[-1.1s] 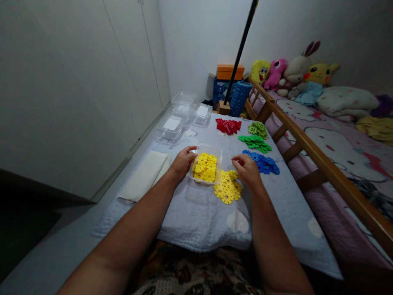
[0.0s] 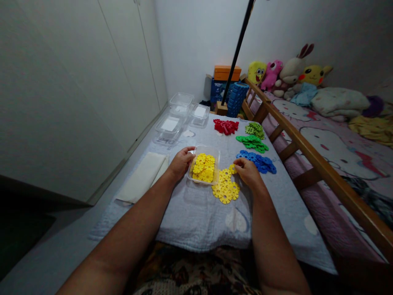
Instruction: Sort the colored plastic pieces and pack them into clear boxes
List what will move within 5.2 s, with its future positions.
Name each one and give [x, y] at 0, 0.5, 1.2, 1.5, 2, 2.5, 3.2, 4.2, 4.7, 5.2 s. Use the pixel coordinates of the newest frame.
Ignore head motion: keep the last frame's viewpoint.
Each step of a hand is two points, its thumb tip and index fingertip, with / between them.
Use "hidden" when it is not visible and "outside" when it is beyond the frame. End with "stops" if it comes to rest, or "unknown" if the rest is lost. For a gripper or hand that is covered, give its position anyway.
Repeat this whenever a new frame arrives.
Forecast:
yellow snowflake disc: [233, 169] [215, 163] [207, 165] hidden hidden hidden hidden hidden hidden hidden
yellow snowflake disc: hidden hidden hidden [226, 174] [228, 173] [228, 161] [209, 169] hidden hidden hidden
yellow snowflake disc: hidden hidden hidden hidden hidden hidden hidden [222, 175] [223, 174] [221, 160]
right hand: [236, 167]/[233, 166] [220, 162]/[221, 163] [214, 165]/[210, 164] [229, 165]/[227, 165] [229, 175]/[228, 172] [231, 160]/[231, 159] [215, 169]/[212, 169] [225, 173]/[222, 173] [226, 174]/[226, 173] [226, 160]/[226, 160]

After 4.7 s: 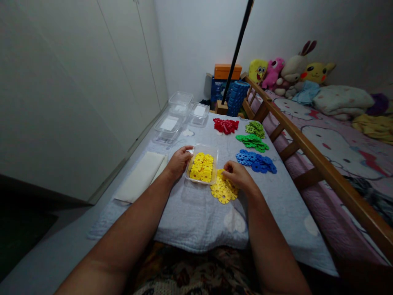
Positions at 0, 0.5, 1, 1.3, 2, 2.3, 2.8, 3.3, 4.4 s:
yellow snowflake disc: [222, 174] [220, 159] [208, 166] hidden hidden hidden hidden hidden hidden
yellow snowflake disc: hidden hidden hidden hidden [218, 177] [219, 174] [225, 169] stops
right hand: [225, 173]/[225, 173] [224, 160]/[225, 159] [214, 166]/[210, 164] [219, 163]/[215, 161] [218, 176]/[216, 171] [219, 177]/[218, 171] [230, 169]/[227, 169] [231, 168]/[231, 168] [227, 154]/[225, 154]

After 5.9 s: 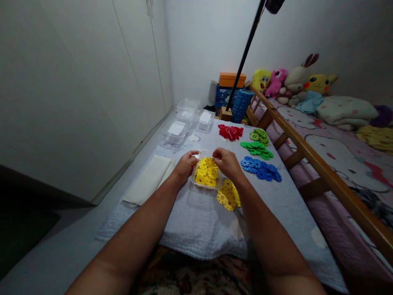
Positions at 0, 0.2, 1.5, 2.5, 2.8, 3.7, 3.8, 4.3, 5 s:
yellow snowflake disc: hidden hidden [228, 182] [210, 164] [209, 163] hidden hidden hidden hidden
yellow snowflake disc: hidden hidden hidden hidden hidden [231, 188] [232, 188] [233, 187] [236, 173]
right hand: [215, 160]/[213, 159] [212, 159]/[209, 158] [230, 184]/[228, 181] [209, 168]/[206, 166] [209, 165]/[206, 162] [235, 191]/[233, 187] [234, 190]/[234, 187] [234, 191]/[233, 187] [238, 171]/[239, 171]

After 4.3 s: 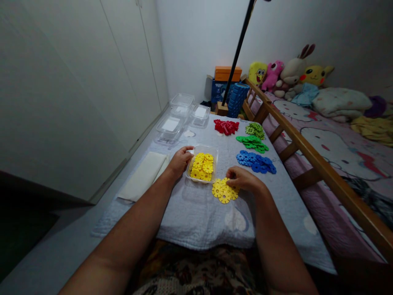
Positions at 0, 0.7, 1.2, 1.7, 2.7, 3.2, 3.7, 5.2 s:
yellow snowflake disc: [228, 180] [231, 166] [207, 155] hidden hidden hidden hidden hidden
yellow snowflake disc: hidden [224, 181] [224, 181] [224, 181] [225, 180] [224, 163] [207, 168] hidden
yellow snowflake disc: hidden hidden hidden hidden hidden [234, 189] hidden [232, 179]
right hand: [229, 184]/[228, 180] [232, 165]/[234, 164] [211, 152]/[211, 152] [210, 151]/[209, 150] [229, 183]/[229, 178] [227, 164]/[228, 163] [211, 170]/[207, 171] [236, 177]/[236, 177]

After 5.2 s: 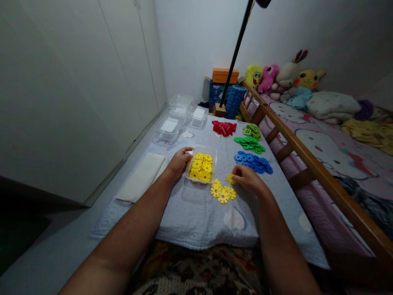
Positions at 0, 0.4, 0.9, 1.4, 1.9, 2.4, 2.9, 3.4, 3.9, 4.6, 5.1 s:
yellow snowflake disc: [231, 179] [217, 160] [207, 159] hidden hidden hidden hidden hidden hidden hidden hidden
yellow snowflake disc: [216, 184] [216, 184] [216, 184] [216, 184] [217, 184] [219, 180] [220, 159] [207, 159] hidden hidden hidden
yellow snowflake disc: hidden hidden hidden hidden hidden hidden hidden hidden hidden [225, 191] [224, 180]
right hand: [235, 177]/[234, 177] [222, 159]/[221, 158] [212, 160]/[208, 159] [222, 160]/[218, 160] [219, 185]/[217, 182] [220, 181]/[223, 179] [224, 159]/[226, 158] [213, 157]/[211, 157] [222, 156]/[221, 155] [223, 201]/[216, 183] [218, 184]/[217, 175]

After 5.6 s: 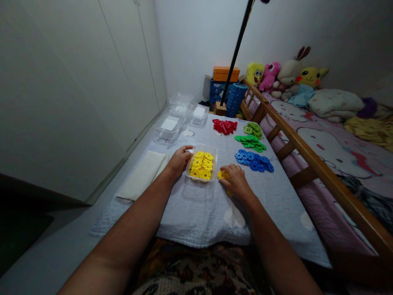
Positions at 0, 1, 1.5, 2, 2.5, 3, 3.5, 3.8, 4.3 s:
yellow snowflake disc: [224, 175] [205, 156] hidden hidden hidden hidden hidden hidden hidden
yellow snowflake disc: hidden hidden [229, 177] [230, 177] [230, 176] [228, 174] [215, 159] [203, 161] [204, 162]
right hand: [221, 178]/[219, 170] [204, 154]/[201, 155] [214, 153]/[212, 153] [228, 179]/[227, 174] [230, 171]/[229, 170] [227, 174]/[228, 170] [219, 157]/[220, 158] [206, 161]/[205, 161] [208, 160]/[206, 159]

